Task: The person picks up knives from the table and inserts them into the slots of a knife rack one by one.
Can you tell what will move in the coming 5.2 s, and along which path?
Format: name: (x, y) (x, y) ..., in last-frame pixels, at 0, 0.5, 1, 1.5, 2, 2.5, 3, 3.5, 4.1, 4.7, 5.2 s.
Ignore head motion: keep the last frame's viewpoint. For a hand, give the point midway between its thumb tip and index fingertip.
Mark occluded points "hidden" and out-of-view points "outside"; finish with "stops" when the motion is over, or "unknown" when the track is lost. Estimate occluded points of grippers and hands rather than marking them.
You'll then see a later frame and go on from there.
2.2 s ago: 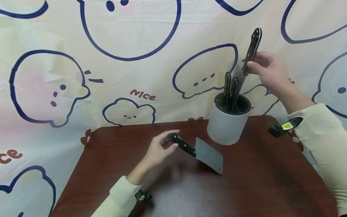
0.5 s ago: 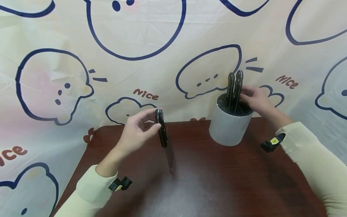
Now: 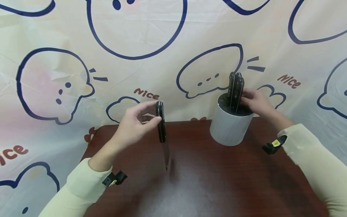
black-handled steel cleaver: (163, 139) (164, 135) (176, 132) (192, 130) (204, 127) (211, 125) (212, 125) (219, 123) (239, 120) (259, 107) (273, 89)
left hand: (158, 111) (159, 108) (171, 107) (190, 103) (203, 101) (210, 98) (214, 99) (209, 92) (208, 100) (218, 104) (218, 104)
right hand: (235, 94) (245, 97) (243, 97) (222, 105) (209, 110) (209, 112) (211, 112) (219, 108) (243, 103) (267, 89) (284, 66)

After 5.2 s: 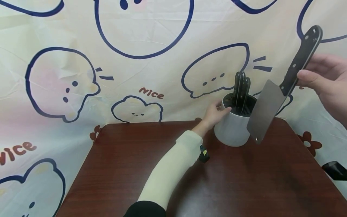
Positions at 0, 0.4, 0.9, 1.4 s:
black-handled steel cleaver: (281, 89) (285, 76) (276, 68) (266, 68)
right hand: (293, 66) (297, 51) (287, 44) (273, 47)

